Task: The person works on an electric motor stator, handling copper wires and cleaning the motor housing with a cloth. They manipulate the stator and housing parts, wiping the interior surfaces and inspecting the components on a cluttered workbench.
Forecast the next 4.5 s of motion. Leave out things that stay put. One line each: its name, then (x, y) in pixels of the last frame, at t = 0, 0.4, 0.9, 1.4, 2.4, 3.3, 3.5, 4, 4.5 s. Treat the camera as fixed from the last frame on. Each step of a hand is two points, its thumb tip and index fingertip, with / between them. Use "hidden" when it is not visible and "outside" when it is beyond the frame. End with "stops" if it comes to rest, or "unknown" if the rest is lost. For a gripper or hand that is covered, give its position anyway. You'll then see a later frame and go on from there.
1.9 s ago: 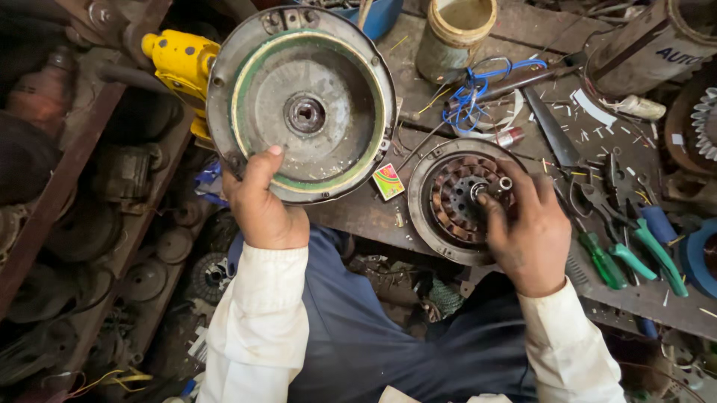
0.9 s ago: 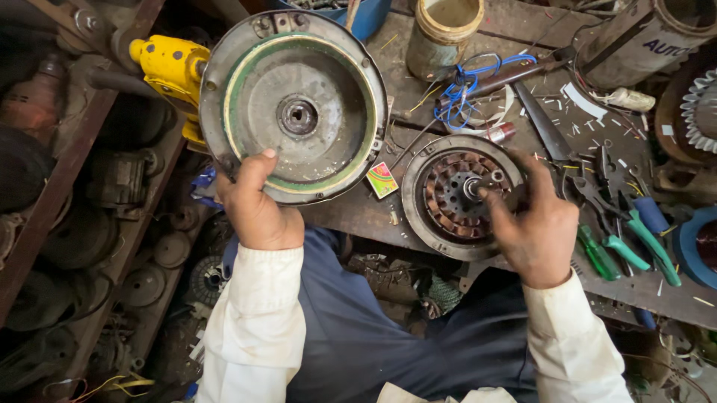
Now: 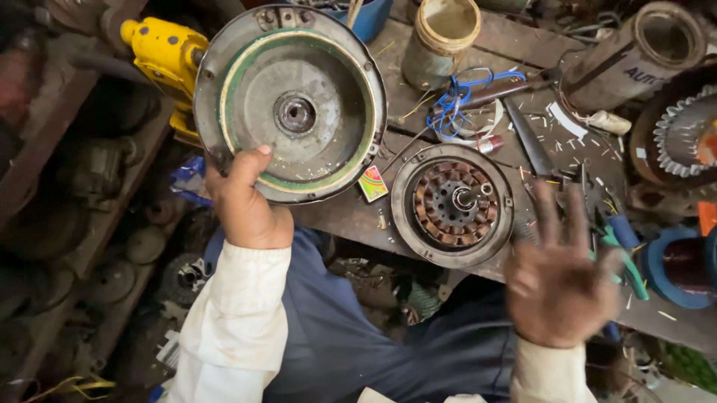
round metal motor end cover: (291, 106) (285, 108) (286, 107) (289, 106) (290, 107) (290, 110) (290, 109) (322, 107) (541, 147)
green-edged metal rotor ring: (296, 110) (292, 113) (293, 111) (296, 109) (295, 110) (295, 112) (294, 111) (332, 118) hidden
left hand: (261, 154)/(229, 114) (256, 158)/(225, 120) (259, 160)/(224, 118) (261, 153)/(226, 109) (262, 153)/(229, 113) (263, 156)/(233, 113) (263, 156)/(231, 114) (305, 161)/(262, 112) (517, 222)/(564, 217)
right hand: (619, 255)/(567, 194) (547, 170)/(541, 145) (466, 165)/(447, 132) (466, 170)/(448, 141) (486, 154)/(466, 133) (479, 164)/(459, 150) (480, 164)/(463, 153) (556, 164)/(549, 137) (640, 178)/(584, 147)

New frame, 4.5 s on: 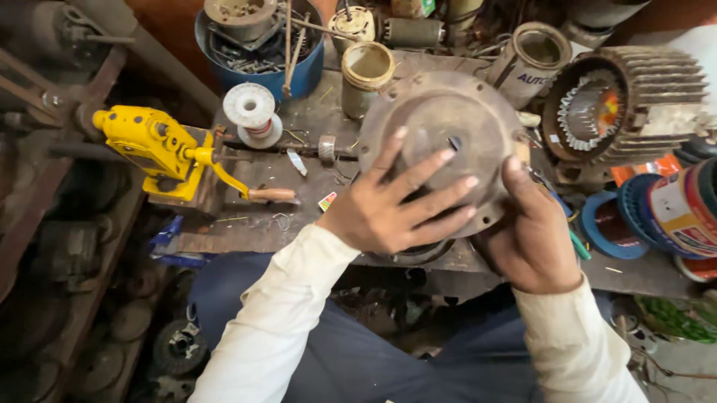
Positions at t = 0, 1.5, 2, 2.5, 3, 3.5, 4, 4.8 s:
round metal motor end cover: (444, 151) hidden (598, 149) (599, 144) (563, 158) (532, 156) (513, 160) (534, 135)
green-edged metal rotor ring: hidden hidden hidden hidden (586, 139) (548, 142) (517, 150) (538, 127)
copper-wound stator with shaft in round housing: (412, 241) (408, 194) (414, 191) (416, 194) (411, 197) (407, 198) (346, 205) (427, 229)
left hand: (438, 216)/(467, 205) (413, 211)/(416, 169) (406, 191)/(401, 150) (426, 191)/(427, 173) (435, 186)/(432, 175) (432, 185)/(428, 187) (269, 143)/(307, 170) (348, 170)/(375, 203)

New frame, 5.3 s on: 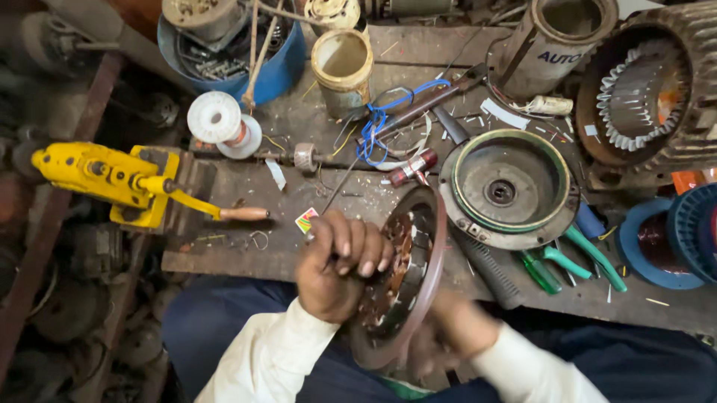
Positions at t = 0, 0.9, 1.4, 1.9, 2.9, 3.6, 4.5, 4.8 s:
copper-wound stator with shaft in round housing: (394, 278) (402, 290) (405, 292) (408, 293) (399, 300) (377, 260) (378, 249) (376, 244)
left hand: (312, 226)/(340, 258) (311, 255)/(344, 281) (330, 264)/(354, 289) (341, 268)/(362, 295) (323, 249)/(348, 280) (368, 245)/(375, 263) (397, 236)/(397, 237) (401, 237)/(398, 220)
right hand: (432, 290)/(395, 277) (399, 299)/(381, 275) (400, 303)/(380, 282) (407, 304)/(388, 281) (412, 296)/(395, 271) (429, 276)/(414, 264) (435, 291)/(435, 268) (427, 284)/(439, 250)

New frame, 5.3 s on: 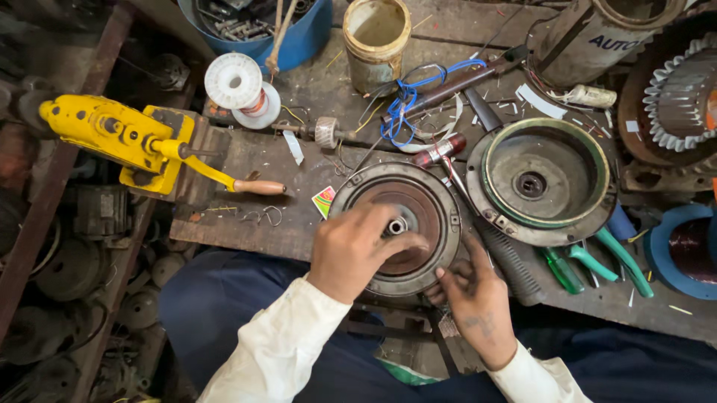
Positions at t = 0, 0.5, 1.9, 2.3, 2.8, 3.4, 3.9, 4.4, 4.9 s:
green-edged metal rotor ring: (546, 172) (546, 172) (546, 172) (523, 164) (546, 141) (359, 215) (372, 219) (376, 220) (381, 221)
copper-wound stator with shaft in round housing: (394, 228) (396, 231) (391, 230) (383, 223) (374, 223) stops
left hand: (421, 239)/(397, 207) (393, 220)/(413, 192) (398, 241)/(396, 212) (394, 235)/(387, 205) (349, 213)/(335, 180) (282, 229)/(305, 154) (357, 210)/(333, 168) (350, 204)/(331, 177) (339, 198)/(329, 202)
right hand: (441, 273)/(460, 233) (441, 271)/(459, 233) (488, 237)/(502, 206) (490, 231)/(501, 185) (543, 172)/(569, 159) (452, 175)/(442, 158) (423, 196)/(427, 179) (423, 202)/(431, 183) (431, 198)/(430, 188)

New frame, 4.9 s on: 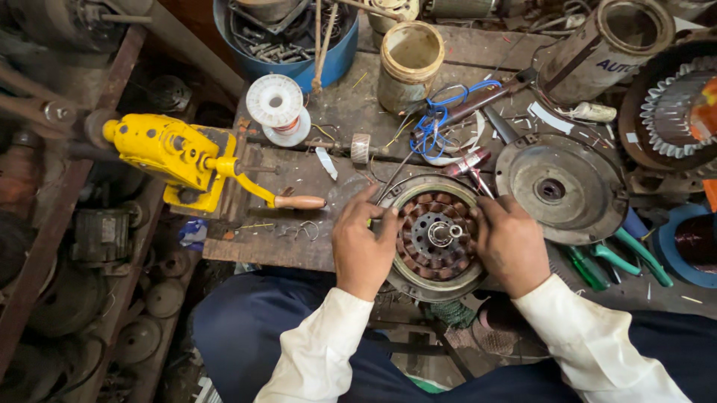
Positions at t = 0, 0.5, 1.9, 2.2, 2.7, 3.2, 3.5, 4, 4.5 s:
green-edged metal rotor ring: (436, 235) (442, 238) (457, 240) (453, 237) (455, 243) stops
copper-wound stator with shaft in round housing: (436, 237) (436, 237) (457, 241) (453, 238) (455, 243) stops
left hand: (391, 213)/(381, 218) (414, 223)/(384, 191) (417, 222)/(412, 204) (423, 235)/(404, 189) (428, 297)/(405, 199) (428, 286)/(405, 212) (427, 278)/(401, 205) (422, 285)/(413, 203) (419, 287)/(413, 204)
right hand: (478, 213)/(477, 203) (538, 233)/(557, 197) (504, 242)/(508, 221) (483, 280)/(520, 219) (468, 300)/(490, 206) (470, 300)/(497, 210) (471, 298)/(504, 212) (463, 307)/(504, 231) (466, 305)/(503, 231)

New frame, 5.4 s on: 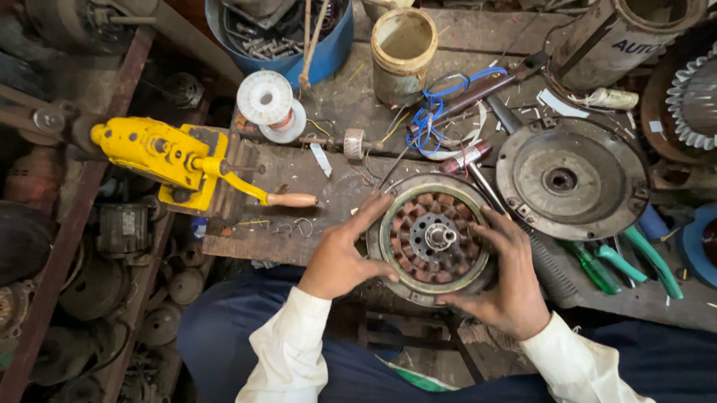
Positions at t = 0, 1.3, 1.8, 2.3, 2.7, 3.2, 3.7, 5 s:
round metal motor end cover: (568, 179) (568, 179) (568, 179) (568, 179) (568, 179) (568, 179) (564, 184) (436, 239)
left hand: (391, 278)/(386, 195) (387, 237)/(398, 217) (383, 241)/(385, 217) (378, 234)/(381, 211) (384, 226)/(383, 206) (389, 216)/(381, 191) (388, 207)/(391, 194) (374, 223)/(372, 183)
right hand: (441, 299)/(480, 225) (497, 274)/(499, 250) (460, 270)/(460, 231) (429, 256)/(482, 218) (441, 249)/(468, 245) (534, 270)/(539, 211) (587, 236)/(573, 210) (508, 225)/(513, 195)

